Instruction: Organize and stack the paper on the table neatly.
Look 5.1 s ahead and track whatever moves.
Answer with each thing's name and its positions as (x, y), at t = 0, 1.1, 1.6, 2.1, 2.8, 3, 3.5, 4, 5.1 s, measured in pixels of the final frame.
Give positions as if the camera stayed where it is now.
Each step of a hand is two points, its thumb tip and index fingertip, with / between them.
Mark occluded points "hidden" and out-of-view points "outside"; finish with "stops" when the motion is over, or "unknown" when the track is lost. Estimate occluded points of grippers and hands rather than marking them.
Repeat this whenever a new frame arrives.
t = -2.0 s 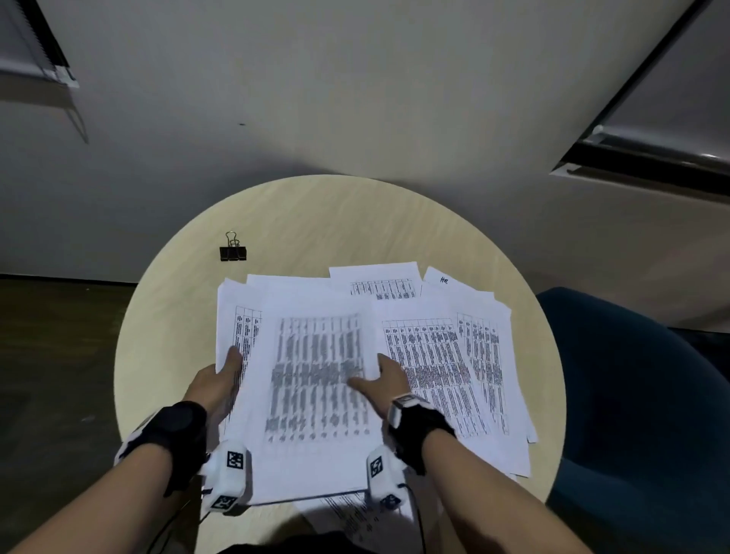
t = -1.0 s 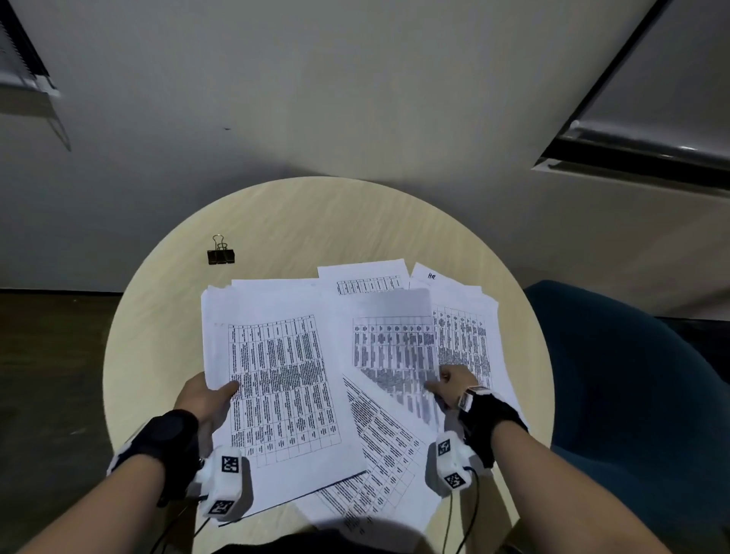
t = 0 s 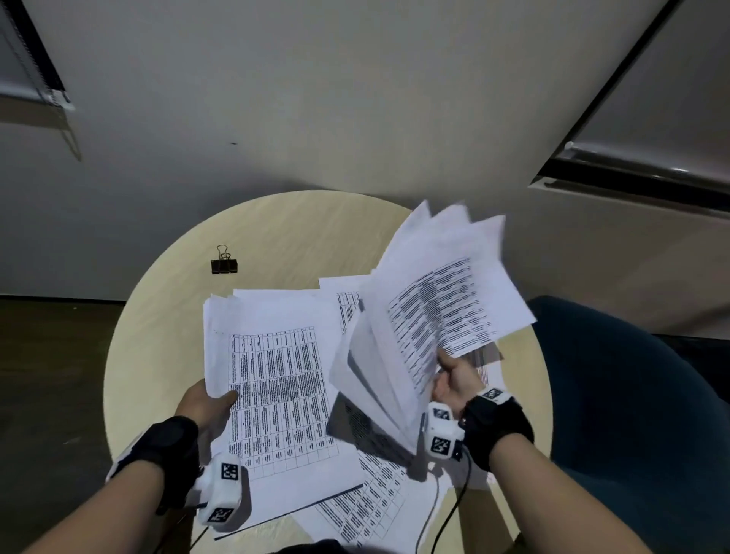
stack of printed papers: (277, 400) (276, 402) (277, 402) (276, 403) (283, 398) (282, 394) (281, 399) (268, 400) (325, 386)
printed table sheet: (436, 314) (409, 323) (455, 381) (396, 334) (295, 381) (290, 376) (288, 379) (266, 380) hidden
bunch of sheets marked HR: (382, 354) (380, 363) (392, 358) (409, 361) (432, 365) (416, 354) (468, 348) (345, 384) hidden
left hand: (233, 393)/(231, 390) (233, 398)/(234, 384) (233, 395)/(234, 384) (237, 389)/(238, 380) (224, 397)/(232, 398) (216, 393)/(222, 398) (215, 393)/(225, 398) (229, 370)/(219, 390) (283, 371)/(291, 359)
right hand: (417, 358)/(420, 361) (411, 338)/(413, 331) (506, 391)/(502, 394) (442, 339)/(438, 344) (438, 379)/(479, 408) (422, 378)/(467, 374) (480, 372)/(481, 385) (373, 395)/(383, 409) (368, 358)/(376, 377)

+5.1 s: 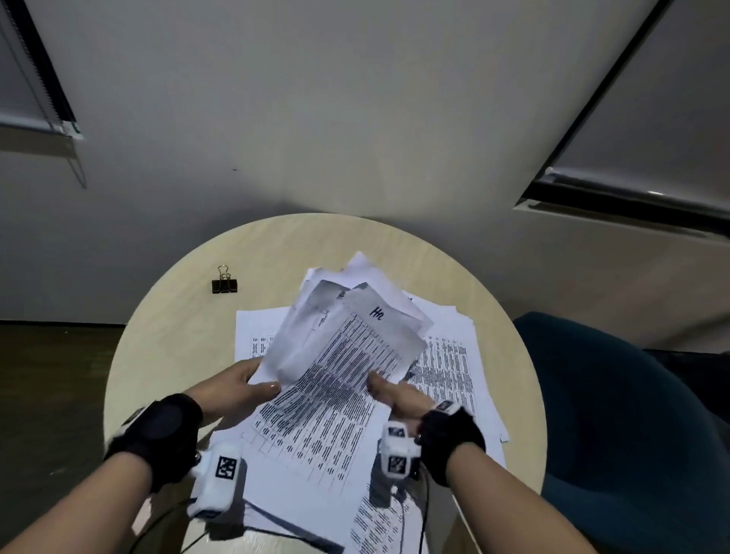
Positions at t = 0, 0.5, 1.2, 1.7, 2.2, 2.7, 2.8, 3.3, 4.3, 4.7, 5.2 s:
stack of printed papers: (325, 400) (340, 311) (349, 346) (350, 350) (338, 357) (337, 377) (336, 375) (340, 357) (337, 348) (334, 379) (338, 378)
left hand: (285, 384)/(291, 374) (297, 339)/(292, 325) (306, 326)/(313, 333) (265, 327)/(212, 279) (247, 348)/(243, 327) (260, 376)/(258, 348) (263, 376)/(260, 346) (268, 359)/(265, 337) (261, 338)/(262, 322) (272, 371)/(268, 348) (270, 380)/(266, 358)
right hand: (367, 371)/(374, 391) (386, 308)/(402, 333) (413, 290)/(478, 227) (436, 318)/(435, 302) (427, 378)/(443, 402) (428, 410)/(427, 385) (422, 405)/(418, 378) (415, 377)/(419, 364) (420, 361)/(425, 344) (420, 395)/(426, 371) (415, 406)/(419, 386)

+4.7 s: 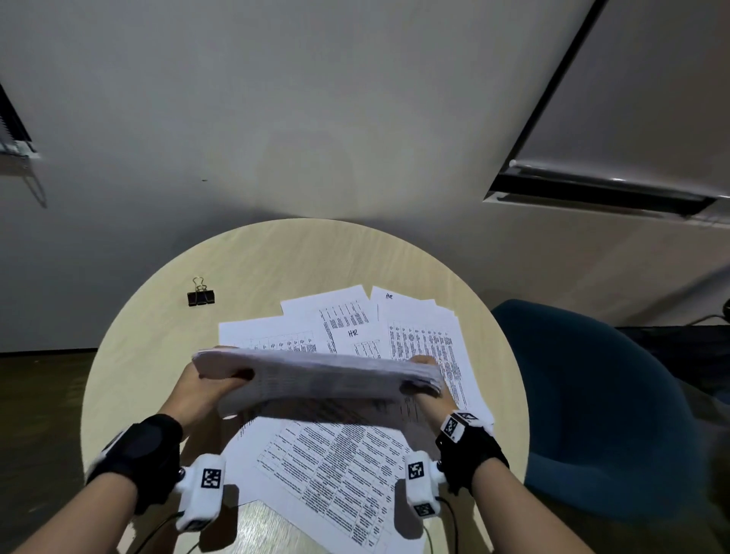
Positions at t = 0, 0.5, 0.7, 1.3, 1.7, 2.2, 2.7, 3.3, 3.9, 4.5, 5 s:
stack of printed papers: (317, 379) (321, 378) (321, 377) (321, 359) (298, 321) (209, 407) (203, 423) (199, 429) (192, 432) (255, 406) (269, 401)
printed text sheet: (336, 474) (336, 474) (336, 474) (336, 474) (336, 474) (342, 468) (342, 402) (294, 407) (273, 409) hidden hidden
printed sheets marked IT LOGS: (428, 354) (428, 354) (428, 354) (428, 354) (428, 354) (428, 354) (428, 354) (428, 354) (428, 354) (425, 383) (416, 384)
left hand: (253, 377)/(248, 355) (253, 386)/(247, 364) (256, 385)/(250, 364) (243, 377)/(220, 348) (258, 338)/(245, 336) (174, 429)/(161, 448) (171, 428)/(146, 459) (175, 431)/(149, 464) (174, 431)/(152, 460) (222, 408)/(208, 427) (238, 409)/(224, 417)
right hand: (403, 387)/(407, 363) (399, 398)/(402, 379) (408, 395)/(422, 380) (409, 356)/(404, 347) (366, 283)/(368, 281) (362, 434)/(379, 388) (363, 394)/(384, 397) (303, 407)/(325, 378) (287, 409)/(319, 394) (447, 395)/(476, 399) (441, 403)/(465, 400)

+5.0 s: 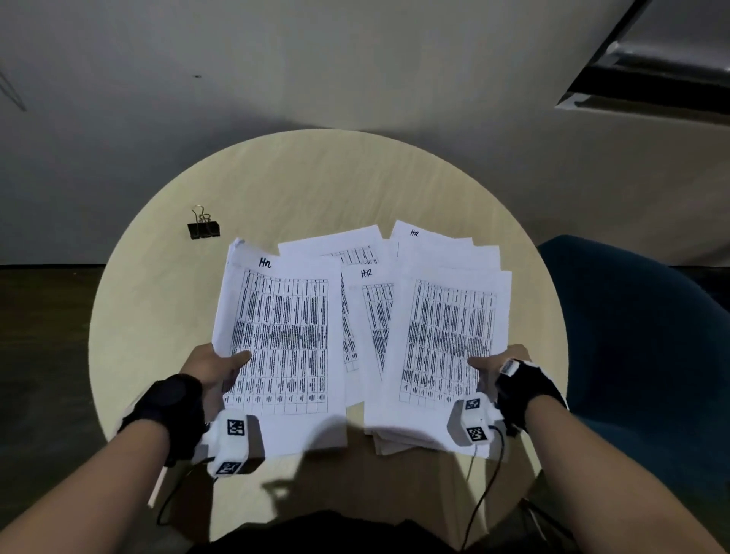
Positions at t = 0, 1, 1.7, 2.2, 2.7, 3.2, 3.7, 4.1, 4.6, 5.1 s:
stack of printed papers: (281, 348) (251, 355) (287, 351) (286, 348) (284, 350) (331, 281) (339, 277) (325, 267) (325, 263) (330, 288)
printed sheets marked IT LOGS: (445, 348) (330, 351) (293, 346) (286, 344) hidden hidden hidden hidden hidden hidden
printed sheet marked HR: (374, 314) (374, 314) (404, 351) (462, 300) (317, 342) hidden hidden hidden hidden hidden
left hand: (249, 356)/(233, 365) (240, 330)/(237, 353) (248, 357)/(236, 369) (242, 360)/(232, 370) (244, 334)/(246, 351) (269, 292)/(262, 300) (277, 299)/(283, 285) (277, 295)/(274, 271) (263, 273)/(263, 264) (250, 250)/(269, 242)
right hand: (470, 360)/(497, 357) (348, 350)/(378, 333) (431, 369)/(461, 352) (478, 317)/(478, 312) (349, 352)/(379, 318) (371, 291)/(379, 286) (379, 281)/(387, 271) (365, 286)/(388, 270) (380, 258)/(445, 204) (412, 260)/(399, 263)

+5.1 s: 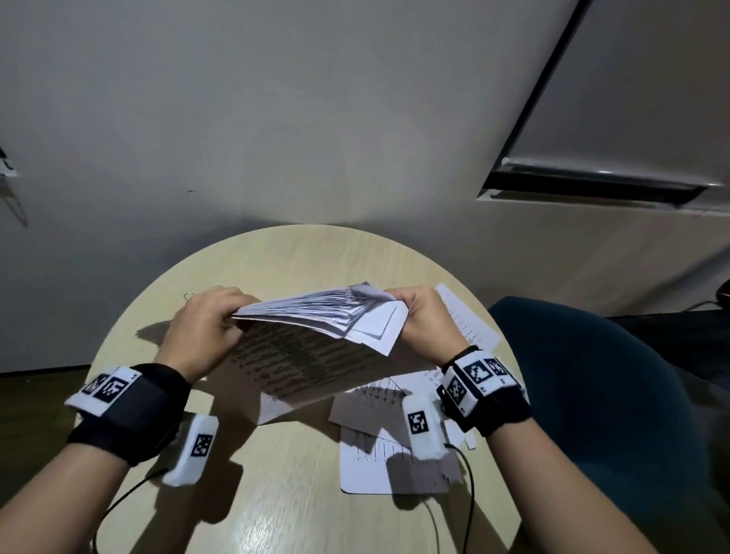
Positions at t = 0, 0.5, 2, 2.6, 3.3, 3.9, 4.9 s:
stack of printed papers: (317, 343) (306, 372) (308, 394) (311, 380) (313, 377) (302, 325) (312, 361)
left hand: (250, 318)/(266, 310) (225, 377)/(210, 357) (225, 409)/(229, 387) (243, 386)/(240, 373) (239, 372)/(241, 357) (249, 301)/(196, 274) (281, 351)/(270, 330)
right hand: (379, 314)/(370, 317) (408, 362)/(402, 353) (409, 390)/(397, 380) (385, 389)/(387, 363) (384, 337)/(419, 292) (359, 311)/(352, 305) (351, 364)/(360, 344)

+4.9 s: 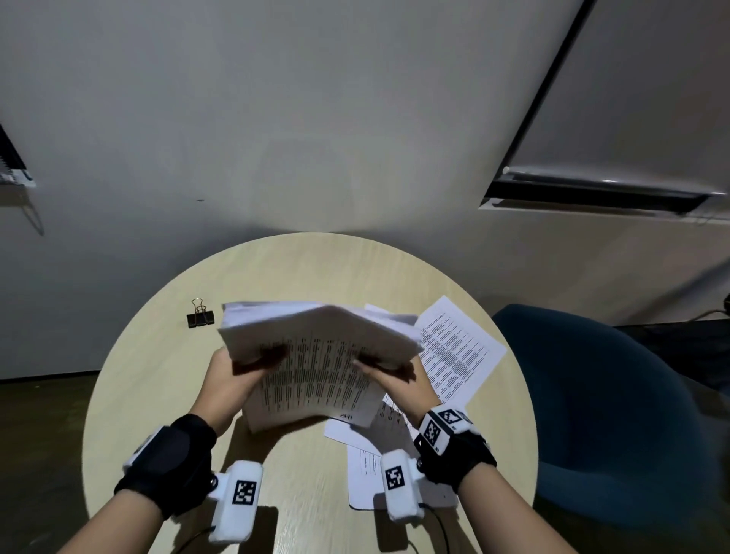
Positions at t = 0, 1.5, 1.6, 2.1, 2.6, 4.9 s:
stack of printed papers: (317, 363) (300, 382) (300, 388) (314, 349) (313, 316) (266, 440)
left hand: (287, 354)/(276, 333) (226, 380)/(215, 366) (233, 398)/(222, 381) (240, 346)/(231, 345) (260, 312)/(234, 281) (225, 428)/(211, 433)
right hand: (355, 367)/(364, 347) (379, 388)/(380, 366) (374, 404)/(384, 385) (370, 355)/(396, 303) (357, 322)/(357, 312) (438, 410)/(468, 407)

